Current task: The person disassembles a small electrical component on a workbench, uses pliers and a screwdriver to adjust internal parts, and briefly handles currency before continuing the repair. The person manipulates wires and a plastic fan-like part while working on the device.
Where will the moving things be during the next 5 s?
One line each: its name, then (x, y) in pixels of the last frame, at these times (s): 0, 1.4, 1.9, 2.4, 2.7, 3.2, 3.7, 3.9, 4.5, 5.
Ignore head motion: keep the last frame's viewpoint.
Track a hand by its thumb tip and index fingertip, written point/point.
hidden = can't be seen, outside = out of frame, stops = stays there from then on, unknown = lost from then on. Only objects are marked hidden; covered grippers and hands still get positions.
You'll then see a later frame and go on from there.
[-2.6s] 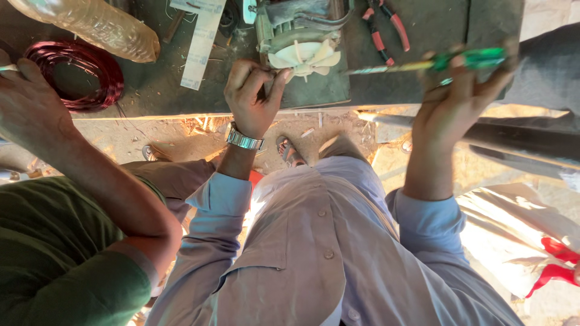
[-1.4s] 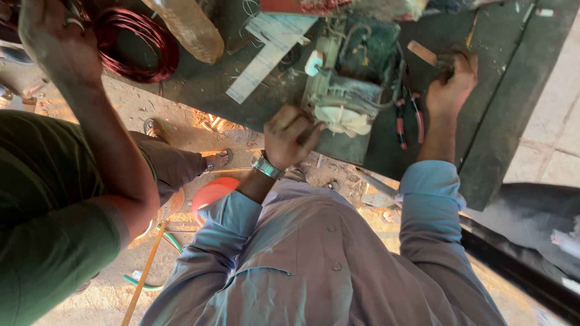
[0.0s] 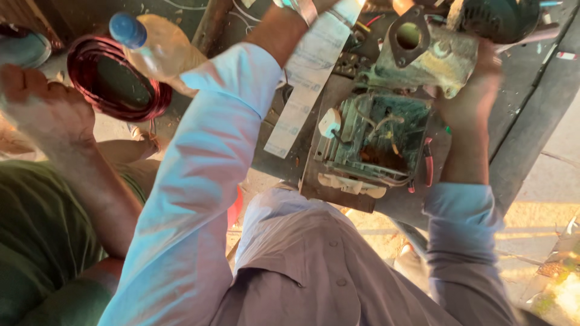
green-handled screwdriver: hidden (456, 117) (456, 117) (456, 117) (456, 117) (456, 117) (476, 148) (463, 162) (405, 223) (405, 210)
white printed paper strip: hidden hidden hidden (345, 23) (341, 54) (322, 73) (305, 102) (269, 150) stops
right hand: (438, 82)/(466, 47) outside (405, 21)/outside (393, 49)/(376, 9) (397, 57)/(390, 40) (471, 136)/(481, 123) (485, 154)/(489, 145) (451, 179)/(476, 163) (400, 218)/(405, 221) (421, 223)/(422, 219)

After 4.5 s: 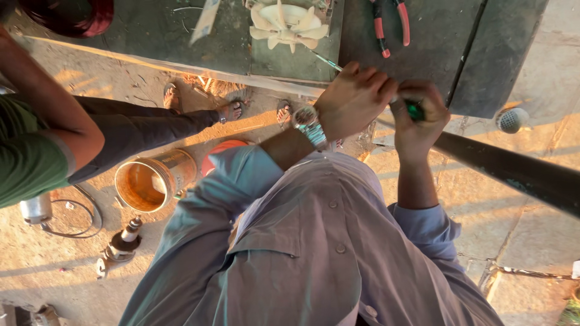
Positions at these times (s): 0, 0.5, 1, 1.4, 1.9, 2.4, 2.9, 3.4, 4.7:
green-handled screwdriver: (399, 101) (398, 87) (399, 86) (399, 86) (398, 85) (399, 89) (397, 83) (392, 85) (392, 81)
red and black pliers: (389, 14) (389, 14) (389, 14) (389, 14) (389, 14) (393, 45) (436, 97) (447, 104) (448, 96)
left hand: (377, 102)/(383, 85) (385, 89)/(384, 73) (383, 90)/(383, 73) (382, 89)/(384, 71) (385, 82)/(383, 74) (384, 84)/(384, 77) (386, 81)/(385, 67) (382, 82)/(380, 69) (380, 76)/(374, 70)
right hand: (390, 95)/(396, 96) (413, 90)/(415, 87) (414, 89)/(416, 87) (413, 89)/(415, 86) (445, 94)/(439, 66) (388, 50)/(412, 31) (426, 97)/(436, 80) (402, 129)/(421, 115) (407, 123)/(428, 93)

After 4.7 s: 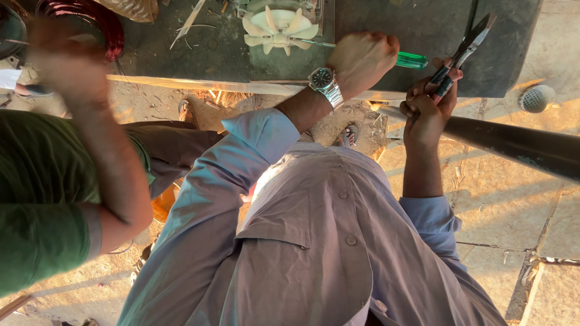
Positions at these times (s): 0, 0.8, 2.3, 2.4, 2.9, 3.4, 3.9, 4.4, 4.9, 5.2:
green-handled screwdriver: (397, 58) (398, 56) (399, 59) (399, 58) (400, 60) (405, 67) (401, 67) (400, 66) (400, 64) (402, 59)
red and black pliers: (456, 62) (454, 63) (449, 68) (448, 68) (462, 97) (445, 82) (445, 84) (445, 86) (436, 90) (427, 83)
left hand: (382, 53)/(376, 48) (384, 51)/(375, 49) (384, 52)/(376, 51) (384, 52)/(376, 51) (386, 55)/(381, 47) (392, 62)/(382, 56) (386, 60)/(380, 55) stops
right hand: (416, 98)/(435, 63) (415, 99)/(431, 68) (410, 105)/(429, 69) (410, 104)/(429, 69) (418, 102)/(426, 90) (404, 106)/(427, 81) (405, 110)/(425, 85) (403, 113)/(423, 88) stops

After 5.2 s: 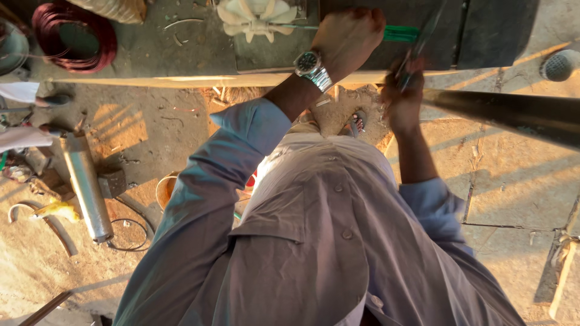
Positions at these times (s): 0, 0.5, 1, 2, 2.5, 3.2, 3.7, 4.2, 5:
green-handled screwdriver: (385, 33) (382, 42) (379, 40) (374, 50) (371, 44) (362, 53) (363, 52) (219, 57) (161, 23)
red and black pliers: (415, 53) (422, 55) (421, 57) (433, 52) (417, 56) (406, 68) (409, 58) (310, 75) (255, 71)
left hand: (366, 34)/(358, 30) (368, 39)/(357, 37) (360, 37)/(353, 34) (358, 49)/(349, 43) (354, 41)/(346, 37) (352, 49)/(344, 40) (357, 48)/(342, 42) (232, 52)/(224, 50) (181, 19)/(174, 4)
right hand: (393, 91)/(410, 60) (387, 92)/(401, 69) (387, 92)/(400, 70) (387, 87)/(401, 71) (386, 81)/(398, 68) (382, 89)/(390, 73) (381, 87)/(387, 76) (311, 97)/(306, 91) (252, 94)/(252, 95)

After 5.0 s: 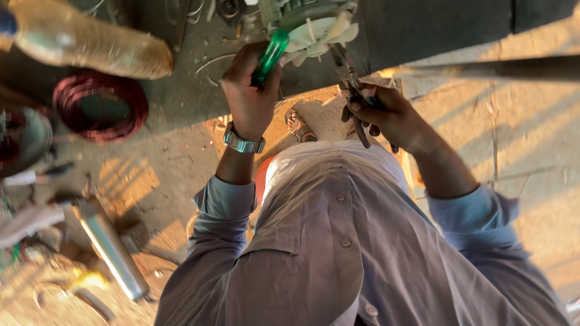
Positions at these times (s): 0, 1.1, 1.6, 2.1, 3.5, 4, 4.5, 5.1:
green-handled screwdriver: (264, 69) (257, 67) (255, 64) (255, 63) (264, 62) (307, 68) (304, 72) (240, 72)
red and black pliers: (351, 85) (344, 82) (342, 94) (340, 90) (349, 91) (344, 83) (340, 86) (359, 86)
white plastic motor fan: (319, 38) (319, 38) (319, 38) (319, 38) (319, 38) (327, 24) (329, 32) (302, 41)
left hand: (281, 58)/(276, 46) (276, 56)/(273, 52) (276, 51)/(267, 56) (277, 49)/(268, 59) (280, 52)/(272, 55) (307, 47)/(324, 23) (308, 48)/(319, 25) (259, 58)/(247, 39)
right hand: (354, 109)/(349, 110) (342, 108)/(345, 108) (344, 111)/(337, 106) (341, 108)/(337, 103) (340, 112)/(336, 95) (344, 119)/(338, 79) (340, 112)/(341, 81) (349, 110)/(351, 93)

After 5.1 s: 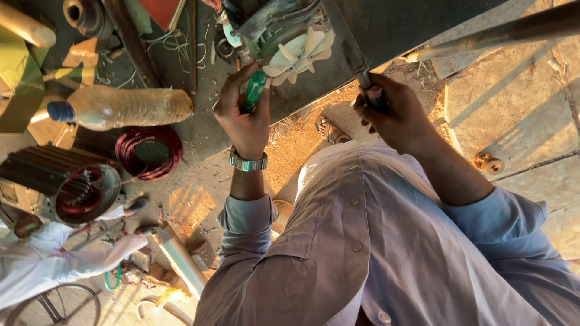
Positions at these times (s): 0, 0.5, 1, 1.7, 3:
green-handled screwdriver: (252, 96) (242, 92) (234, 96) (218, 102) (173, 51)
red and black pliers: (365, 81) (317, 35) (302, 27) (341, 35) (234, 98)
white plastic motor fan: (300, 55) (280, 58) (274, 59) (275, 39) (275, 39)
left hand: (266, 80)/(252, 67) (265, 82)/(267, 91) (261, 83)/(256, 95) (231, 85)/(233, 94) (180, 51)/(172, 39)
right hand: (360, 107)/(359, 90) (297, 57)/(313, 35) (276, 48)/(302, 34) (333, 55)/(324, 23) (236, 112)/(228, 89)

